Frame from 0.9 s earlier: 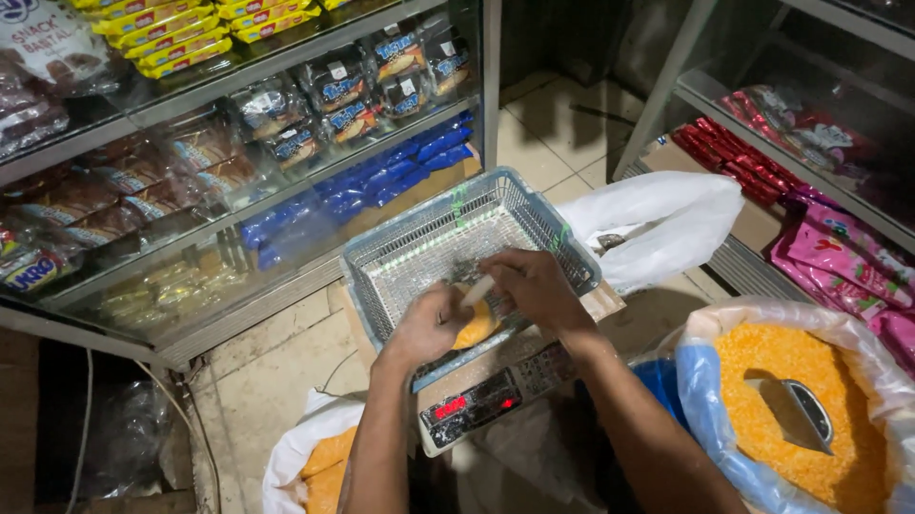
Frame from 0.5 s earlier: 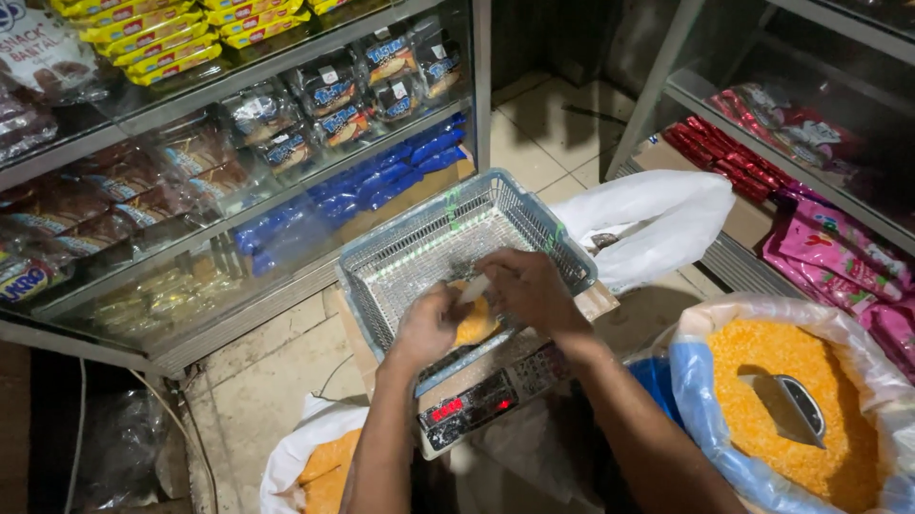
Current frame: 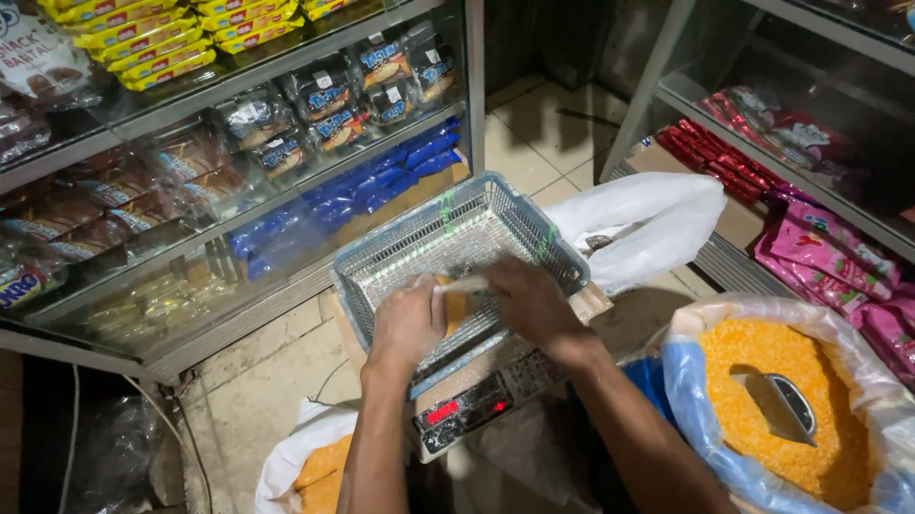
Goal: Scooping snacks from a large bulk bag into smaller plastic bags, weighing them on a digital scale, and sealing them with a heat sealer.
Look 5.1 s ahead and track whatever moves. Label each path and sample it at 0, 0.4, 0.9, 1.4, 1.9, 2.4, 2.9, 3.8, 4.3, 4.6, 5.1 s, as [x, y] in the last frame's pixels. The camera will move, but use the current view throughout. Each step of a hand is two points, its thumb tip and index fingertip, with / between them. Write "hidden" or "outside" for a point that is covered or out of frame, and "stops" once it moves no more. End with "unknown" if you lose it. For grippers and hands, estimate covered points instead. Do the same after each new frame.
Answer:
small clear plastic bag of orange crumbs: [453, 306] [503, 262] [436, 369] [424, 333] [428, 301] [437, 309] [446, 315] [456, 320] [453, 327] stops
left hand: [446, 294]/[440, 303] [426, 277]/[434, 286] [363, 301]/[373, 317] [351, 292]/[360, 304] [379, 263]/[387, 271] [413, 275]/[420, 264] [435, 281]/[440, 275] [454, 283]/[445, 274] [456, 302]/[444, 277] [450, 296]/[442, 278] [450, 299]/[448, 285]
right hand: [491, 281]/[477, 279] [439, 324]/[432, 317] [404, 258]/[412, 276] [394, 292]/[402, 302] [409, 264]/[409, 265] [436, 283]/[435, 285] [440, 296]/[434, 288] [466, 296]/[471, 274] [465, 295]/[465, 279] [464, 299]/[458, 292] [457, 301]/[452, 303]

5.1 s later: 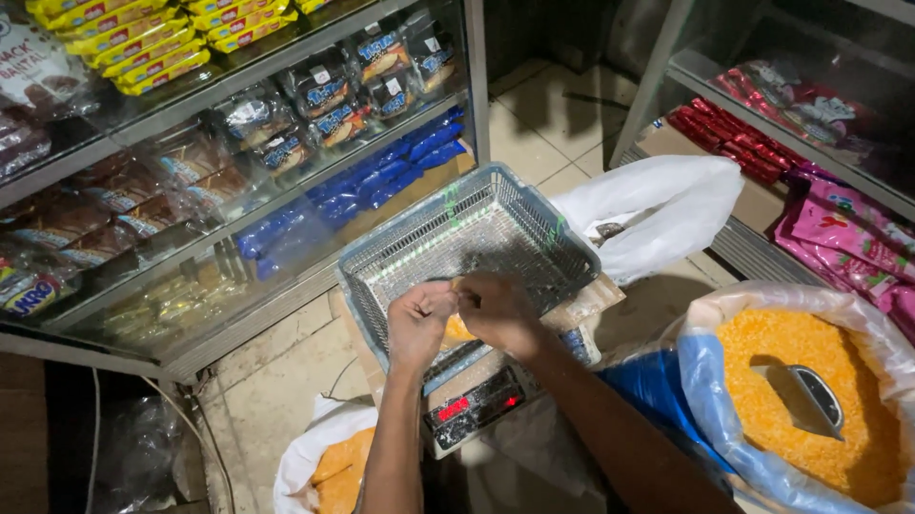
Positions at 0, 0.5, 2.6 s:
small clear plastic bag of orange crumbs: [456, 327] [467, 324] [435, 288]
left hand: [456, 296]/[453, 281] [456, 294]/[467, 290] [492, 277]/[497, 279]
right hand: [463, 297]/[458, 299] [467, 285]/[457, 290] [473, 267]/[474, 272]

